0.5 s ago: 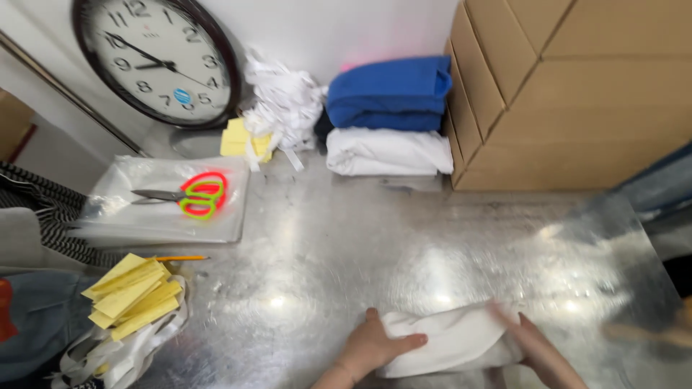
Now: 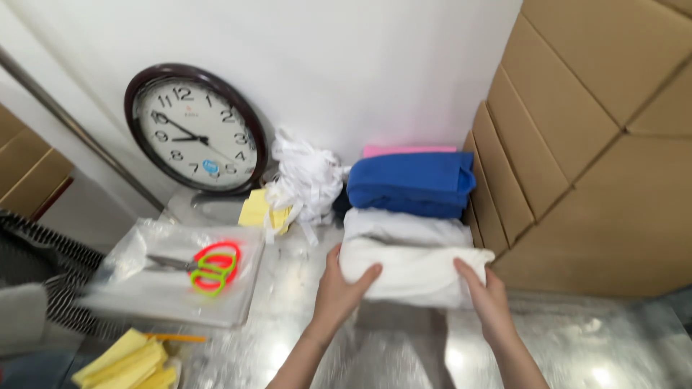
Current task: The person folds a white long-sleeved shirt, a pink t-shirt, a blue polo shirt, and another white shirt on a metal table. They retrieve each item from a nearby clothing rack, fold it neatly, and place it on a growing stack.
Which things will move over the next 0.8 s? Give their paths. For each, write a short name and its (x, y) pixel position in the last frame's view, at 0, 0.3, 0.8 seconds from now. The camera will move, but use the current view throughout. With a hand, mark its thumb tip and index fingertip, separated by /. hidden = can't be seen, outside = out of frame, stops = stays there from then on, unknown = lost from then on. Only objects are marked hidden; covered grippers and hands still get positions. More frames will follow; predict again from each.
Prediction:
folded white shirt: (413, 272) (413, 232) (424, 130)
left hand: (378, 267)/(343, 246) (376, 216)/(347, 201) (390, 129)/(366, 126)
right hand: (457, 263)/(460, 263) (454, 221)/(457, 227) (448, 127)/(476, 105)

